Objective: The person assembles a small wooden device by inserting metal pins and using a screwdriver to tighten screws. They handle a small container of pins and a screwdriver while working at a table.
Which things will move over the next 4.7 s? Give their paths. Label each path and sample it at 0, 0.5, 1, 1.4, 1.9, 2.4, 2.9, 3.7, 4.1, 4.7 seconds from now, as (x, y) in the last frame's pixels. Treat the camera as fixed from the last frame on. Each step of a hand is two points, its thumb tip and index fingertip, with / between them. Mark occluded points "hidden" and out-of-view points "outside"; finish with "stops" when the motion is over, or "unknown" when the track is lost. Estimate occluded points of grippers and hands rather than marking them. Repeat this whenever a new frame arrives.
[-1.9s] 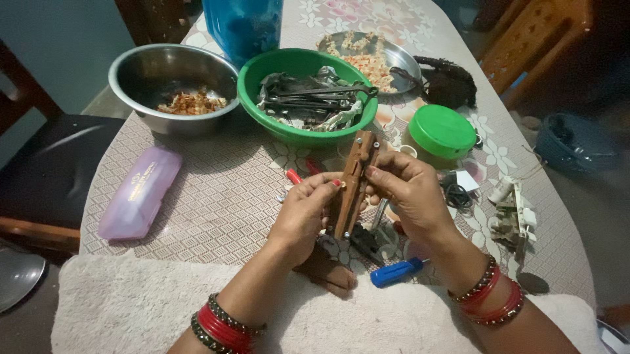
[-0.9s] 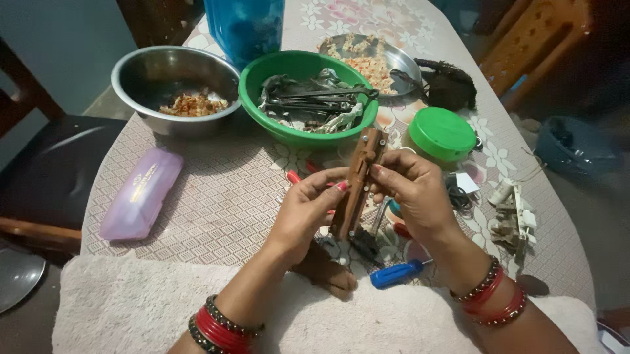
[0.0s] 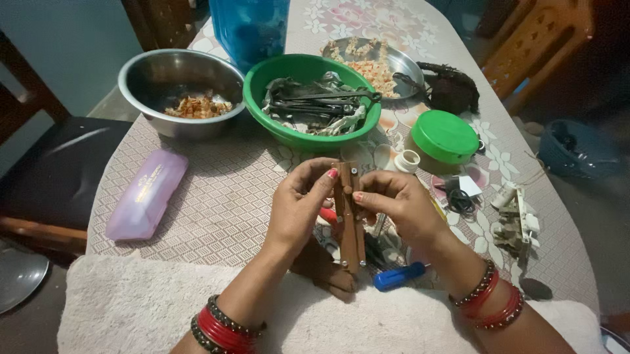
wooden latch with metal screws: (349, 216) (349, 220) (352, 226) (350, 228) (350, 227) (351, 227) (351, 229) (386, 168) (391, 165) (384, 172)
left hand: (332, 175)/(337, 166) (331, 176)/(337, 170) (329, 177)/(336, 174) (325, 172)/(339, 178) (322, 167)/(341, 177) (328, 174)/(339, 174) (323, 167)/(341, 184) (358, 204)/(369, 201) (359, 204)/(366, 206) (353, 199)/(368, 209)
right hand: (360, 196)/(355, 196) (357, 199)/(351, 198) (366, 198)/(356, 194) (364, 202)/(355, 200) (364, 199)/(357, 198) (366, 200)/(357, 197) (363, 201)/(353, 199) (413, 155)/(404, 147) (418, 151)/(409, 144) (411, 154)/(402, 148)

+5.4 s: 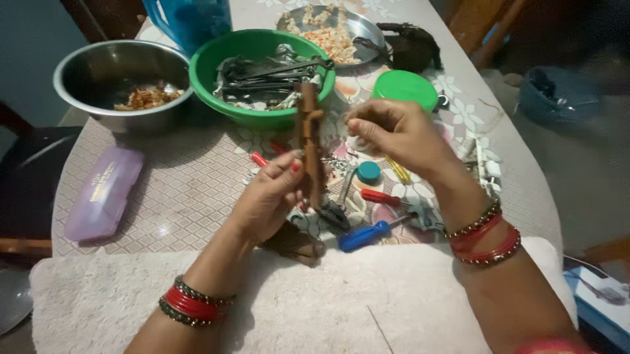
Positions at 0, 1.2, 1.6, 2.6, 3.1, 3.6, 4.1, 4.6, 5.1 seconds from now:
wooden latch with metal screws: (311, 146) (289, 128) (290, 131) (291, 135) (293, 137) (296, 137) (288, 138) (297, 143) (300, 148)
yellow-handled screwdriver: (396, 168) (370, 91) (326, 79) (319, 81) (323, 81) (328, 80) (318, 81) (317, 86) (319, 88)
left hand: (297, 163)/(316, 156) (274, 141)/(305, 145) (271, 145)/(300, 147) (271, 148)/(301, 145) (273, 145)/(307, 140) (275, 146)/(310, 142) (269, 145)/(304, 139) (307, 156)/(320, 152) (307, 156)/(319, 154)
right hand: (359, 127)/(352, 124) (373, 105)/(385, 87) (327, 84)/(337, 68) (328, 92)/(335, 70) (331, 87)/(337, 62) (333, 88)/(340, 66) (328, 89)/(335, 69) (325, 93)/(330, 70) (316, 91)/(327, 69)

